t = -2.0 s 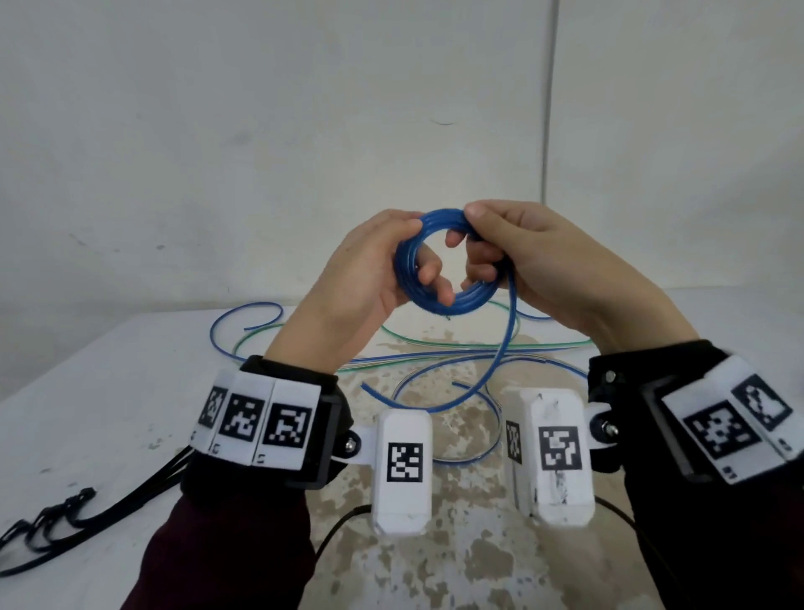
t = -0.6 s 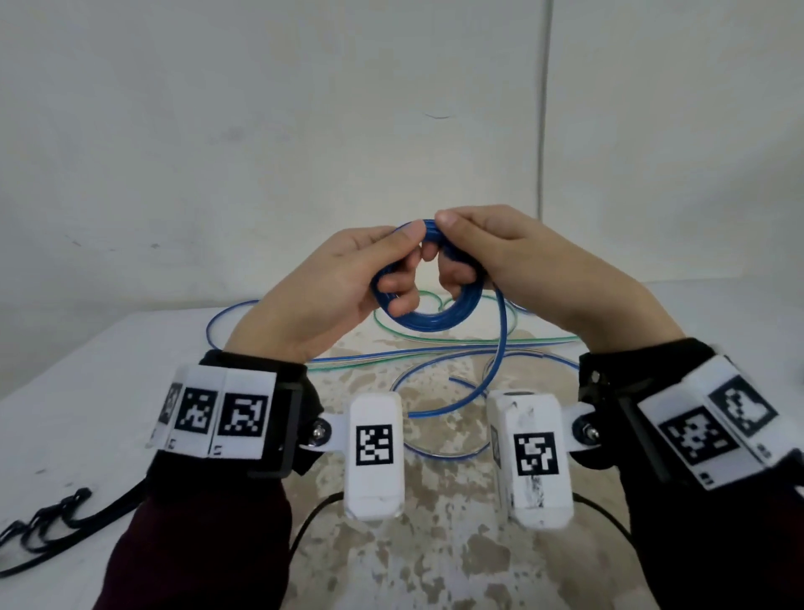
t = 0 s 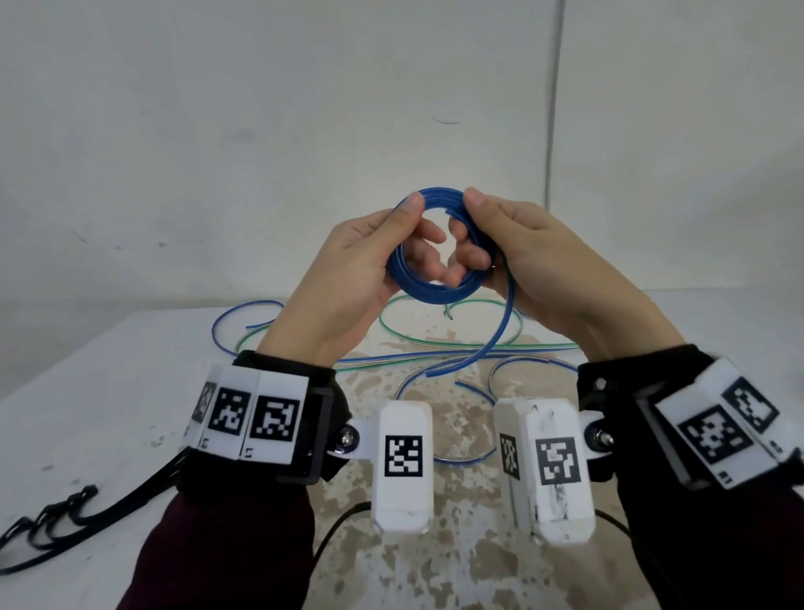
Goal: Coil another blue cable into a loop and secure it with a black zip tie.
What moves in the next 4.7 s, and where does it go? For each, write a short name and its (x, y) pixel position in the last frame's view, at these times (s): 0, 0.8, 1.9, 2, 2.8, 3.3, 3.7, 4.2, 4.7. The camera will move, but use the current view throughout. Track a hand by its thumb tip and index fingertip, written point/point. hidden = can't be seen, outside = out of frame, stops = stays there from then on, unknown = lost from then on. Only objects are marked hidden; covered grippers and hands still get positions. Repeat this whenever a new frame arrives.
blue cable: (440, 294) (455, 270) (467, 263) (466, 268) (447, 299) (437, 324) (427, 357) (425, 291) (449, 341)
left hand: (416, 200)/(441, 242) (425, 229)/(445, 225) (457, 251)/(445, 207) (453, 254)/(442, 216) (416, 212)/(440, 260) (421, 232)/(425, 268) (440, 243)/(437, 298) (389, 180)/(395, 233) (444, 237)/(440, 282)
right hand: (466, 191)/(454, 237) (490, 176)/(468, 221) (495, 175)/(472, 218) (487, 181)/(470, 225) (469, 199)/(470, 252) (451, 227)/(453, 277) (421, 242)/(431, 293) (457, 200)/(425, 241) (450, 219)/(449, 265)

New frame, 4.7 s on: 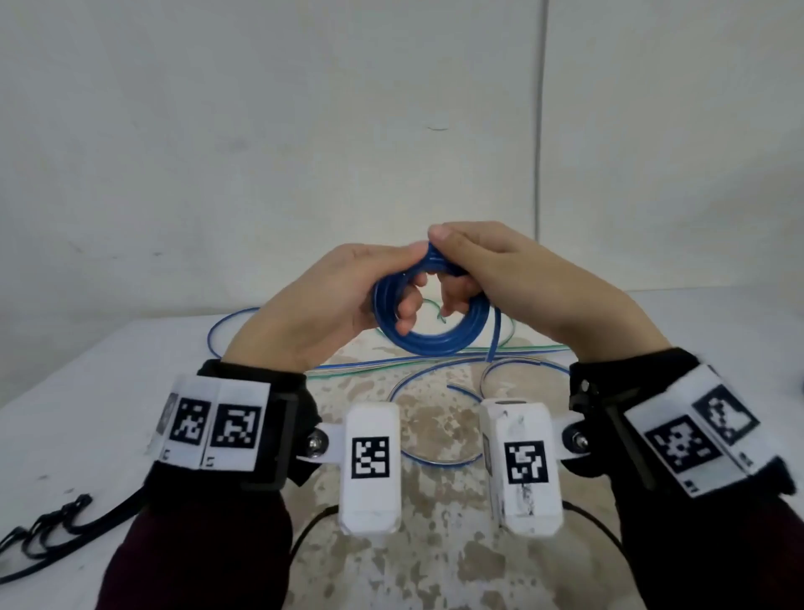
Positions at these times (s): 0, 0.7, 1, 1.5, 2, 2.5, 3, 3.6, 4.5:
blue cable: (432, 346) (405, 285) (452, 250) (418, 319) (289, 380) (209, 422) (173, 455) (210, 412) (412, 356)
black zip tie: hidden hidden hidden hidden hidden hidden hidden (156, 361) (351, 269)
left hand: (424, 244)/(422, 287) (360, 191)/(382, 223) (434, 237)/(445, 237) (397, 204)/(419, 254) (263, 255)/(284, 257) (147, 451)/(139, 445) (115, 481)/(112, 476) (123, 379)/(140, 374) (350, 247)/(345, 233)
right hand: (431, 226)/(431, 271) (445, 201)/(410, 231) (488, 174)/(459, 203) (442, 206)/(430, 248) (326, 275)/(296, 324) (237, 296)/(223, 350) (194, 321)/(187, 381) (232, 286)/(222, 340) (416, 248)/(421, 298)

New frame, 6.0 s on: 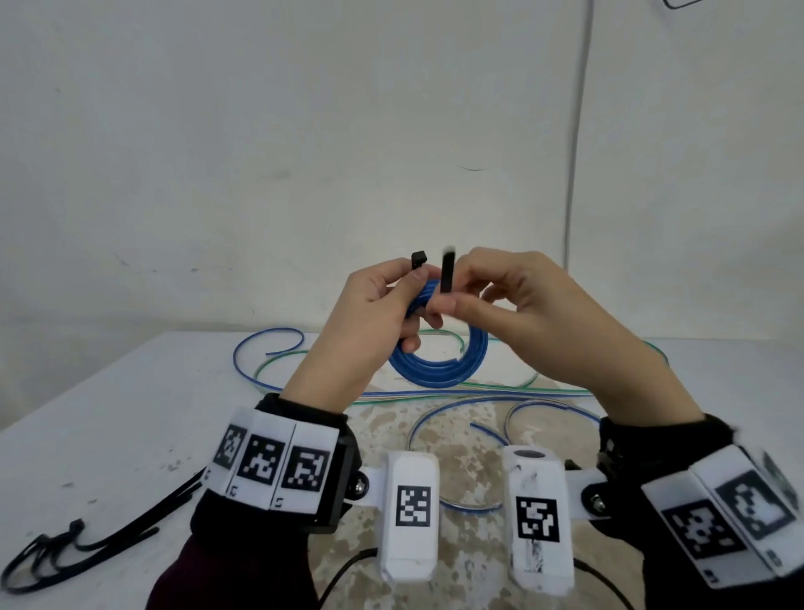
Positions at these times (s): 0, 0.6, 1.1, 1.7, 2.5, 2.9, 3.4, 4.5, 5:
blue cable: (438, 376) (452, 388) (456, 398) (484, 429) (455, 401) (464, 394) (473, 401) (468, 401) (456, 418)
black zip tie: (446, 279) (454, 285) (478, 303) (509, 292) (464, 261) (476, 255) (481, 260) (476, 261) (479, 268)
left hand: (423, 269)/(445, 284) (438, 280)/(465, 285) (461, 287)/(494, 294) (489, 304)/(518, 337) (452, 298)/(476, 297) (454, 298)/(472, 295) (469, 305)/(480, 294) (469, 277)/(469, 320) (475, 298)/(477, 335)
right hand: (431, 301)/(439, 319) (457, 293)/(463, 340) (469, 261)/(470, 279) (528, 225)/(518, 249) (457, 278)/(464, 290) (466, 271)/(470, 282) (475, 271)/(474, 285) stops

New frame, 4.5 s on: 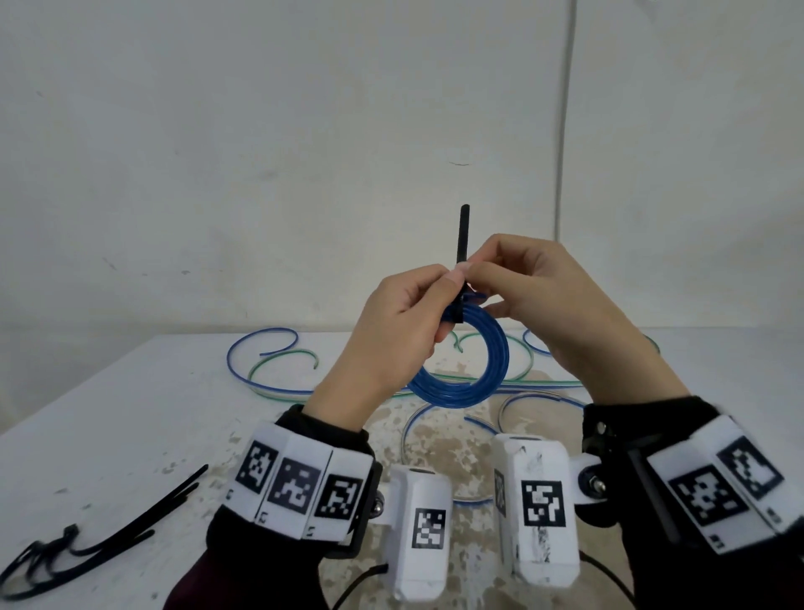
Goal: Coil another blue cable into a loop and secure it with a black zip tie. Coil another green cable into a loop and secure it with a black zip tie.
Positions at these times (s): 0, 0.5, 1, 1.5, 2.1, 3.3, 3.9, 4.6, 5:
blue cable: (457, 395) (446, 412) (444, 381) (446, 388) (431, 390) (452, 397) (607, 410) outside outside
black zip tie: (462, 255) (465, 262) (462, 260) (462, 249) (447, 250) (481, 239) (637, 292) outside outside
left hand: (456, 271)/(457, 314) (461, 292)/(465, 329) (441, 287)/(437, 314) (444, 281)/(435, 310) (430, 288)/(424, 316) (479, 273)/(477, 303) (608, 303)/(634, 303) (664, 415)/(682, 415) (663, 421)/(685, 424)
right hand: (457, 269)/(462, 283) (459, 267)/(466, 282) (463, 284)/(454, 269) (460, 262)/(468, 267) (440, 271)/(452, 279) (467, 249)/(477, 273) (667, 332)/(648, 320) outside outside

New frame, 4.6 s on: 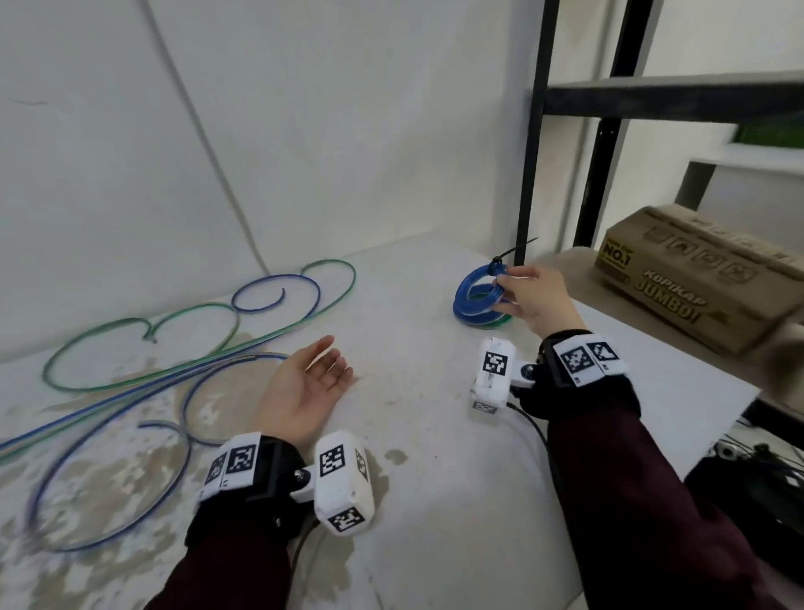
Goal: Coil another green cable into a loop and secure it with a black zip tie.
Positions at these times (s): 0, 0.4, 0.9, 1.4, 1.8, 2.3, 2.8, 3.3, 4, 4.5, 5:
black zip tie: (509, 253) (522, 275) (517, 278) (517, 278) (517, 278) (517, 278) hidden hidden hidden hidden hidden
green cable: (100, 411) (100, 411) (100, 411) (48, 439) (208, 338) (228, 312) (238, 340) (240, 329) (168, 350) (203, 329) (160, 326)
left hand: (325, 345)/(334, 341) (326, 350)/(337, 347) (325, 348)/(339, 348) (167, 279)/(197, 298) (28, 250)/outside outside outside outside outside outside outside
right hand: (498, 282)/(503, 278) (504, 292)/(509, 290) (341, 302)/(344, 307) (316, 272)/(308, 276) (145, 153)/(126, 172) (3, 214)/(62, 170) outside outside outside outside outside

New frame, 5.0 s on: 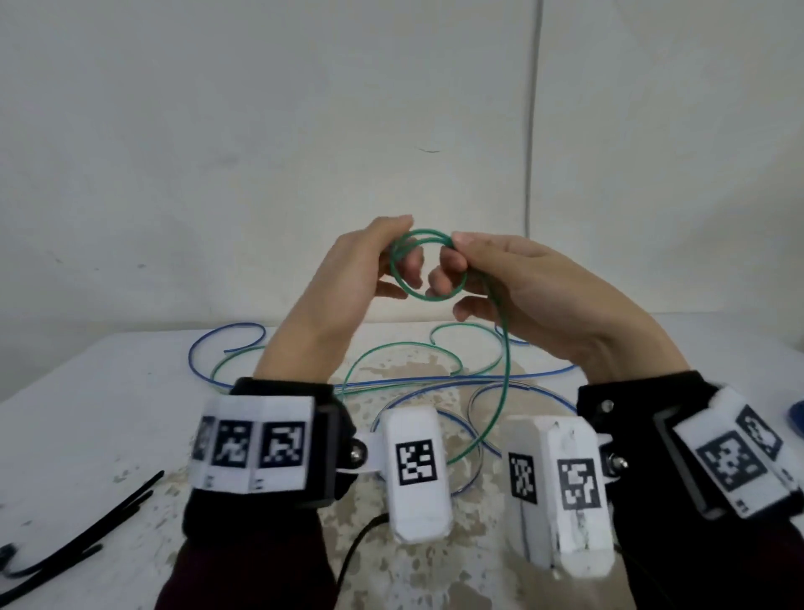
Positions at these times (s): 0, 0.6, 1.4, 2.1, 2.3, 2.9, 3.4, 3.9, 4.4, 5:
green cable: (505, 333) (497, 330) (489, 334) (470, 314) (472, 315) (479, 336) (474, 340) (477, 330) (461, 322) (439, 305)
left hand: (413, 217)/(417, 265) (411, 217)/(410, 260) (416, 233)/(419, 265) (389, 207)/(396, 247) (387, 209)/(400, 247) (391, 210)/(390, 252) (405, 220)/(385, 257) (390, 208)/(394, 248) (390, 200)/(399, 237) (363, 186)/(377, 225)
right hand: (448, 234)/(460, 270) (457, 235)/(438, 268) (446, 236)/(440, 273) (448, 227)/(419, 256) (449, 227)/(426, 254) (438, 251)/(416, 279) (437, 246)/(430, 277) (438, 244)/(414, 259) (436, 232)/(418, 266) (426, 242)/(408, 251)

